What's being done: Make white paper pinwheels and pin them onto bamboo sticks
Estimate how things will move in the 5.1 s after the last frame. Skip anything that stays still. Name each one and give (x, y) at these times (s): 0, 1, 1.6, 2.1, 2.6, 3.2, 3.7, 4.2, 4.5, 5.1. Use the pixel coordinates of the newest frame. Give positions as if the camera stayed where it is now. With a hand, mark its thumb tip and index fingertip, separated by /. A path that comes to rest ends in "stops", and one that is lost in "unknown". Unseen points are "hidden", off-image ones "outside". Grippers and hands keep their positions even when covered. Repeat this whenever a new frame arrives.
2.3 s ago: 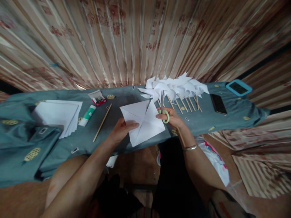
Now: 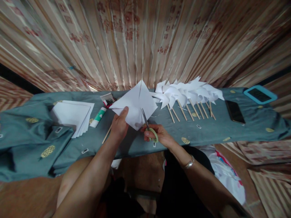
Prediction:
green-handled scissors: (148, 127) (144, 133) (144, 133) (144, 133) (143, 132) (143, 132) (143, 132) stops
right hand: (142, 134)/(142, 134) (139, 138)/(139, 139) (139, 137)/(139, 138) (138, 138)/(138, 139) (137, 140)/(138, 139) (136, 140)/(139, 138) (136, 141)/(139, 138) (136, 141)/(139, 138) (137, 139)/(140, 138) (137, 138)/(140, 137)

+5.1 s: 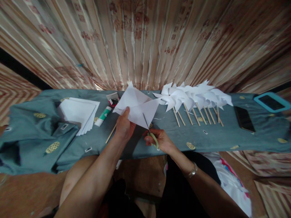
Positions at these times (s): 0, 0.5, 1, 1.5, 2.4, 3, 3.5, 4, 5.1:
white paper square with diagonal cuts: (136, 105) (138, 107) (139, 107) (139, 107) (141, 109) (141, 109) (140, 109) (129, 107) (144, 129)
green-handled scissors: (150, 132) (150, 132) (151, 132) (150, 131) (151, 131) (151, 131) (151, 131) (157, 135) (177, 129)
left hand: (128, 107)/(129, 101) (130, 108)/(132, 103) (131, 109)/(134, 105) (131, 109)/(134, 106) (133, 110)/(136, 108) (133, 110)/(136, 109) (132, 110)/(135, 108) (120, 109)/(120, 103) (143, 129)/(140, 124)
right hand: (142, 140)/(145, 139) (143, 139)/(144, 138) (142, 138)/(144, 137) (142, 138)/(144, 137) (142, 137)/(145, 137) (143, 135)/(144, 138) (142, 136)/(146, 139) (152, 140)/(155, 133) (179, 134)/(181, 128)

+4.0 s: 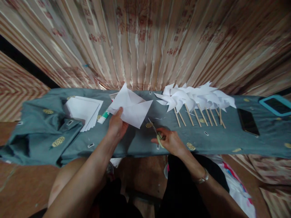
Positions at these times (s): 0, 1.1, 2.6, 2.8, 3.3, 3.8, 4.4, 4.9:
white paper square with diagonal cuts: (130, 106) (144, 127) (141, 127) stops
green-handled scissors: (157, 134) (177, 129) hidden (179, 133) stops
green and white glue stick: (105, 116) (105, 116) (107, 112) (129, 118) (142, 119) (153, 115) (154, 116) (146, 117)
white glue stick cap: (101, 121) (101, 121) (100, 119) (121, 124) (128, 124) (109, 119) (111, 120) (112, 121)
left hand: (122, 108)/(122, 102) (143, 127)/(140, 123) (106, 118)/(107, 113) (124, 124)/(125, 119) (133, 127)/(133, 120) (114, 120)/(114, 116) (118, 119)/(118, 111) (142, 124)/(139, 117)
right hand: (152, 138)/(155, 132) (179, 134)/(181, 128) (155, 130)/(155, 126) (143, 127)/(143, 121) (148, 115)/(147, 118) (156, 109)/(157, 117) (157, 116)/(152, 114) (151, 122)/(148, 115)

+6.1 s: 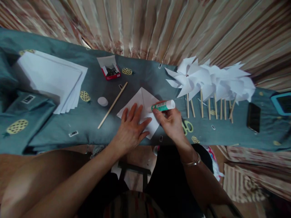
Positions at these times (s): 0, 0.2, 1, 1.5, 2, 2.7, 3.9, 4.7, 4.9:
green and white glue stick: (163, 107) (161, 108) (158, 108) (151, 117) (149, 119) (150, 115) (148, 116) (151, 116) (152, 116)
right hand: (153, 110)/(155, 107) (153, 110)/(154, 106) (150, 111)/(152, 107) (150, 119)/(146, 111) (150, 121)/(143, 112) (147, 117)/(143, 109) (144, 119)/(140, 112) (146, 120)/(144, 113) (147, 119)/(145, 112)

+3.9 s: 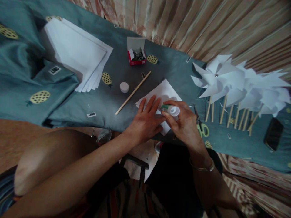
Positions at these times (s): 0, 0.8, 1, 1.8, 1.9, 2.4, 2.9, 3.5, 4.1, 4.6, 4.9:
green and white glue stick: (170, 110) (173, 110) (174, 111) (174, 107) (173, 107) (200, 103) (199, 100) (186, 104) (188, 105) (185, 106) (173, 110)
white glue stick cap: (124, 87) (124, 87) (124, 87) (124, 87) (124, 87) (124, 87) (133, 92) (147, 99) (168, 104) (166, 105) (157, 110)
left hand: (161, 127)/(166, 117) (161, 128)/(165, 118) (161, 128)/(165, 118) (160, 128)/(167, 117) (160, 128)/(167, 117) (160, 128)/(166, 118) (136, 97)/(140, 78) (150, 104)/(147, 93) (172, 113)/(168, 100) (170, 113)/(166, 101) (169, 116)/(165, 106)
right hand: (165, 112)/(162, 105) (166, 114)/(165, 106) (167, 113)/(166, 106) (167, 110)/(166, 103) (166, 111)/(166, 103) (192, 106)/(186, 102) (206, 96)/(193, 97) (196, 102)/(183, 99) (197, 106)/(189, 102) (191, 109)/(186, 104) (178, 113)/(174, 106)

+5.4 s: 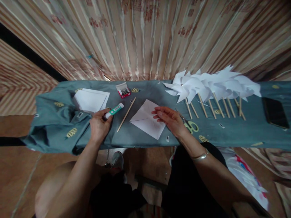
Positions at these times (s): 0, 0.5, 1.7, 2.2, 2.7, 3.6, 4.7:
left hand: (112, 115)/(110, 110) (140, 131)/(144, 127) (148, 127)/(150, 125) stops
right hand: (158, 113)/(155, 110) (166, 109)/(164, 108) (156, 124)/(155, 125) (154, 121)/(154, 121) (156, 121)/(152, 120) (156, 122)/(149, 119) (163, 112)/(161, 104)

